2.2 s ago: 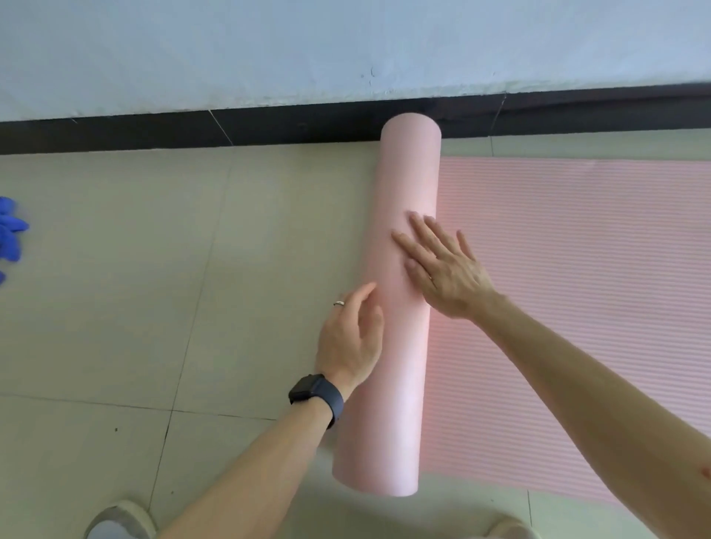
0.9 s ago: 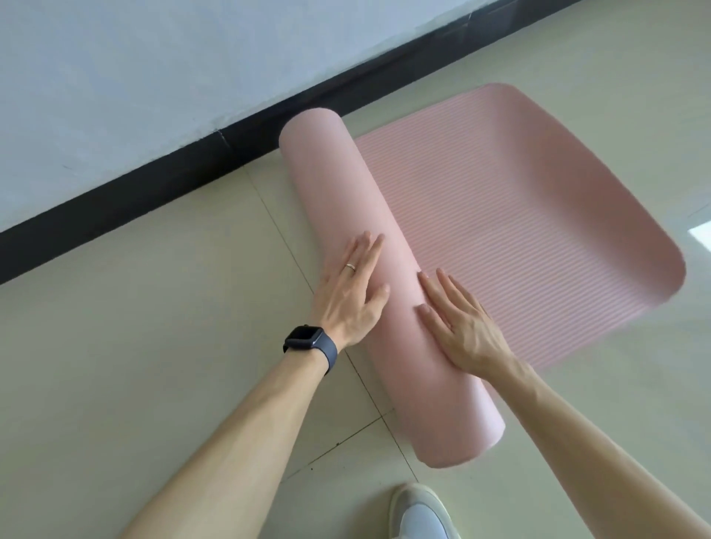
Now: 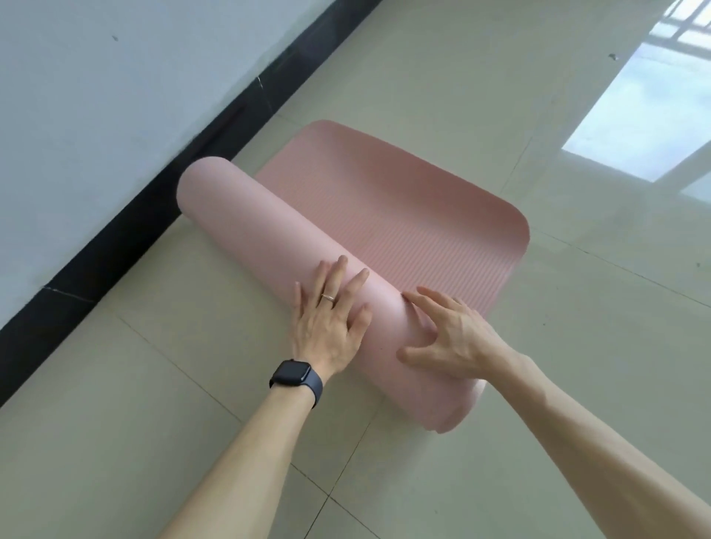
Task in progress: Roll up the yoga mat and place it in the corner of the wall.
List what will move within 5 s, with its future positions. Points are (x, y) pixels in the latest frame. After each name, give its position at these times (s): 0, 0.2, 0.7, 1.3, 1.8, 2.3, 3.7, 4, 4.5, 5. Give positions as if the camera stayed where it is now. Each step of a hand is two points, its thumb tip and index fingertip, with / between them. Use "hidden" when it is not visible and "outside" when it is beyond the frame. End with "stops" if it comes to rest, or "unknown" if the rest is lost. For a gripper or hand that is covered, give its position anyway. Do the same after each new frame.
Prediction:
pink yoga mat: (331, 287) (350, 256) (372, 217) (405, 181) (409, 172) (391, 183) outside outside hidden hidden
left hand: (365, 305)/(361, 272) (399, 251)/(393, 232) (426, 232)/(417, 211) (428, 201)/(427, 166) (456, 174)/(450, 147) (422, 216)/(426, 171) outside unknown
right hand: (402, 348)/(405, 286) (387, 383)/(417, 301) (458, 293)/(466, 228) (484, 242)/(489, 184) (497, 217)/(493, 188) (474, 248)/(494, 206) outside outside unknown

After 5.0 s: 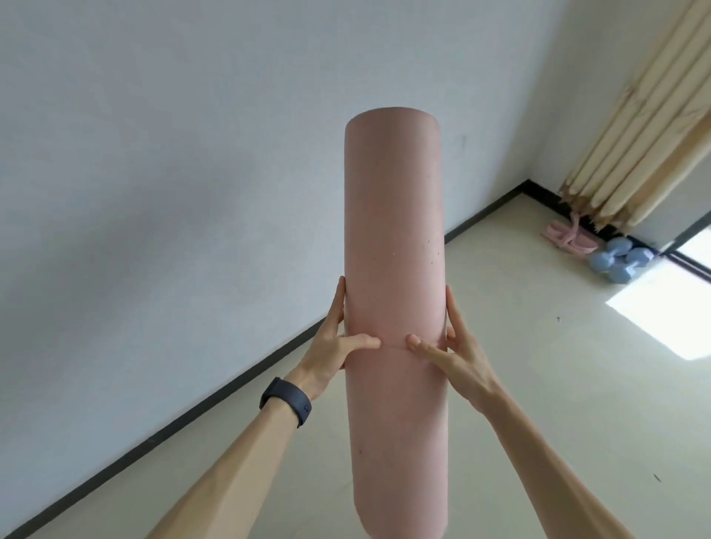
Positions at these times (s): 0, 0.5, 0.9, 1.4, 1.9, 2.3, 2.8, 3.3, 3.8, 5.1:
pink yoga mat: (396, 333) (548, 180) (627, 115) (662, 81) (623, 63) (580, 79) (567, 120) (566, 118) (564, 119) (569, 122)
left hand: (381, 339)/(347, 272) (544, 142)/(500, 132) (629, 75)/(586, 77) (664, 52)/(634, 53) (619, 23)/(602, 49) (572, 70)/(570, 83) (556, 100)/(552, 115) (563, 109)/(549, 109) (562, 106)/(546, 112) (591, 80)/(583, 76)
right hand: (410, 337)/(448, 281) (575, 164)/(603, 138) (658, 94)/(677, 84) (710, 42)/(691, 62) (658, 38)/(638, 52) (610, 67)/(601, 77) (586, 115)/(574, 127) (574, 112)/(577, 112) (573, 109)/(577, 115) (625, 73)/(615, 78)

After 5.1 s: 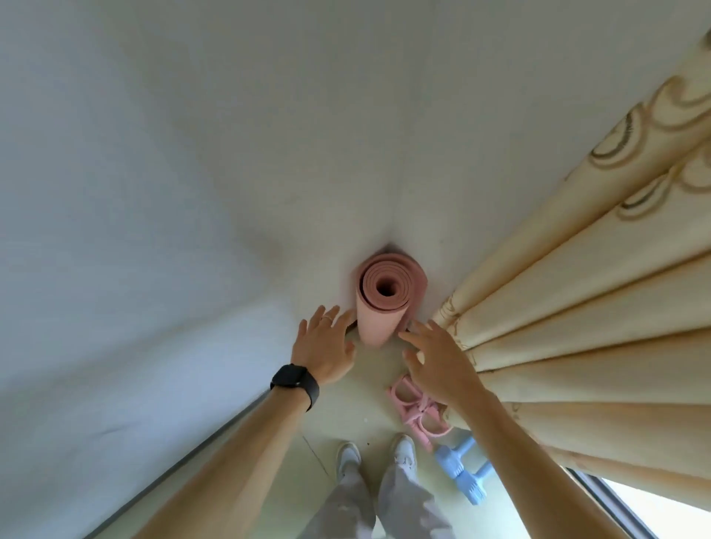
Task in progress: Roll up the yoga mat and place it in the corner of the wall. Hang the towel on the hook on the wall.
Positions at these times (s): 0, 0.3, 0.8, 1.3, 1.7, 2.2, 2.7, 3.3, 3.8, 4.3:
left hand: (351, 338)/(350, 306) (291, 368)/(286, 327) outside unknown
right hand: (410, 346)/(403, 334) (419, 374)/(402, 354) outside unknown

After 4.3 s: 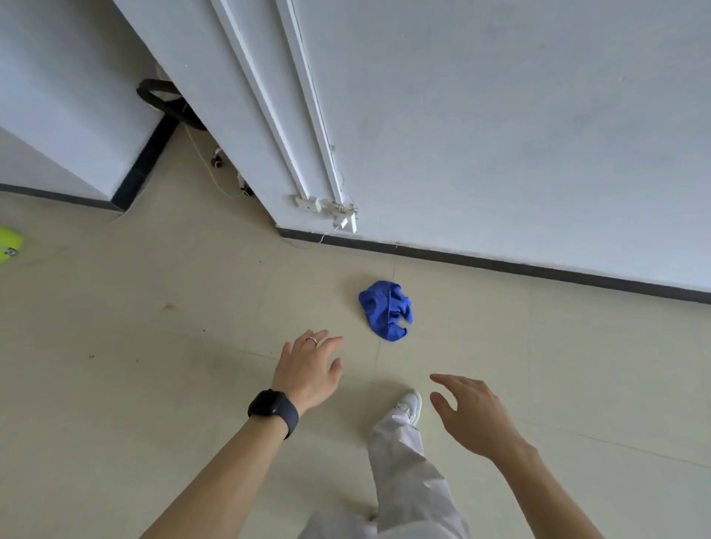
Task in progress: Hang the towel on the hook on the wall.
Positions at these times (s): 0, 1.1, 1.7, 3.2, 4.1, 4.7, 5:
blue towel: (386, 309) (386, 309) (382, 296) outside hidden hidden hidden
left hand: (338, 358)/(342, 335) (350, 327)/(352, 311) (348, 301)/(353, 295) unknown
right hand: (436, 390)/(431, 371) (375, 322)/(395, 317) (389, 314)/(385, 309) unknown

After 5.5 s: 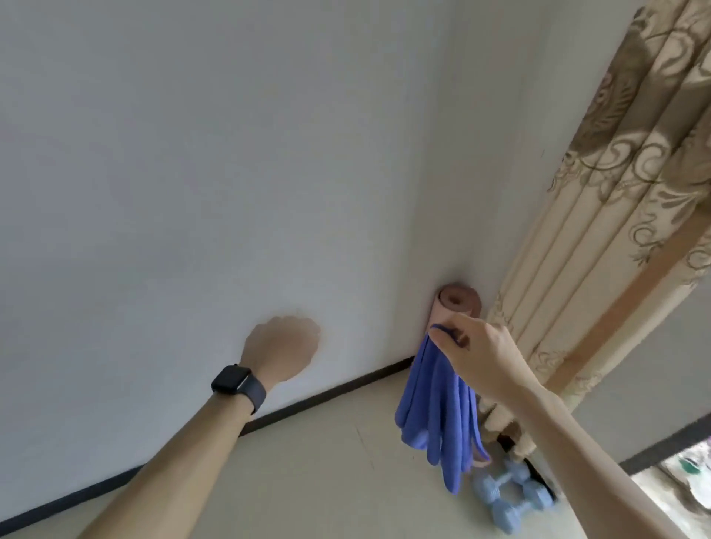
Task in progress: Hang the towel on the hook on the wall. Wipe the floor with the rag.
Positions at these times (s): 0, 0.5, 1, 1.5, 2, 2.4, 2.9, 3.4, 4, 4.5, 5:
blue towel: (440, 402) (388, 272) (364, 188) (322, 122) (291, 111) (309, 114) (311, 134) (307, 112) (307, 112) hidden hidden
left hand: (315, 333)/(319, 329) (323, 185)/(326, 182) (369, 78)/(369, 69) outside outside outside (306, 51)/(306, 32) (319, 182)/(319, 165) (314, 325)/(302, 316) outside unknown
right hand: (437, 329)/(435, 341) (406, 184)/(404, 192) (378, 62)/(376, 71) outside outside outside (334, 39)/(322, 28) (355, 179)/(348, 161) (363, 285)/(351, 281) outside unknown

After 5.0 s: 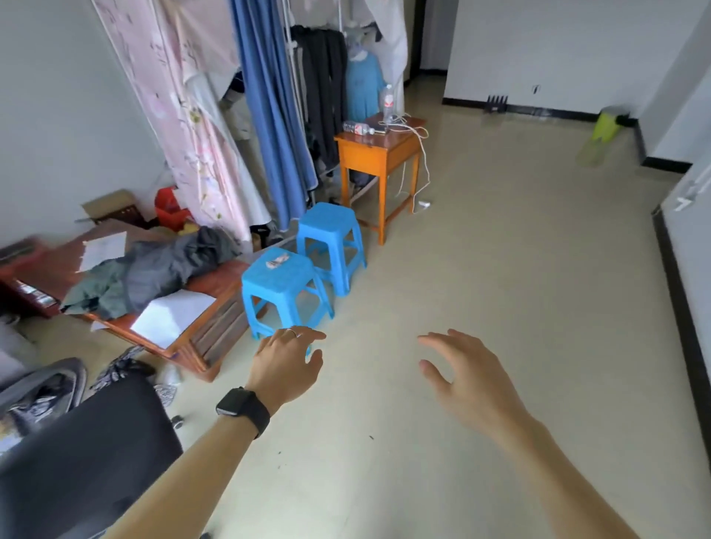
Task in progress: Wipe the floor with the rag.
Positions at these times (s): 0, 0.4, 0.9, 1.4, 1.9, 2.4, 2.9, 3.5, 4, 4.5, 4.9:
small gray rag: (277, 261) (277, 261) (277, 261) (277, 261) (277, 261) (281, 259) (327, 193) (451, 214) (527, 274) (576, 332) (645, 445)
left hand: (317, 349)/(324, 334) (259, 304)/(265, 295) (237, 239)/(242, 237) (242, 226)/(246, 224) (263, 269)/(261, 262) (264, 259)/(263, 261) (327, 186)/(326, 185) (452, 197)/(457, 203) (527, 269)/(533, 273) (585, 327)/(597, 332) (659, 432)/(667, 439)
right hand: (425, 359)/(420, 335) (334, 301)/(336, 287) (293, 231)/(292, 229) (268, 220)/(270, 219) (280, 265)/(274, 254) (282, 260)/(281, 261) (328, 195)/(326, 197) (453, 219)/(448, 226) (518, 263)/(532, 273) (580, 330)/(587, 340) (649, 448)/(653, 452)

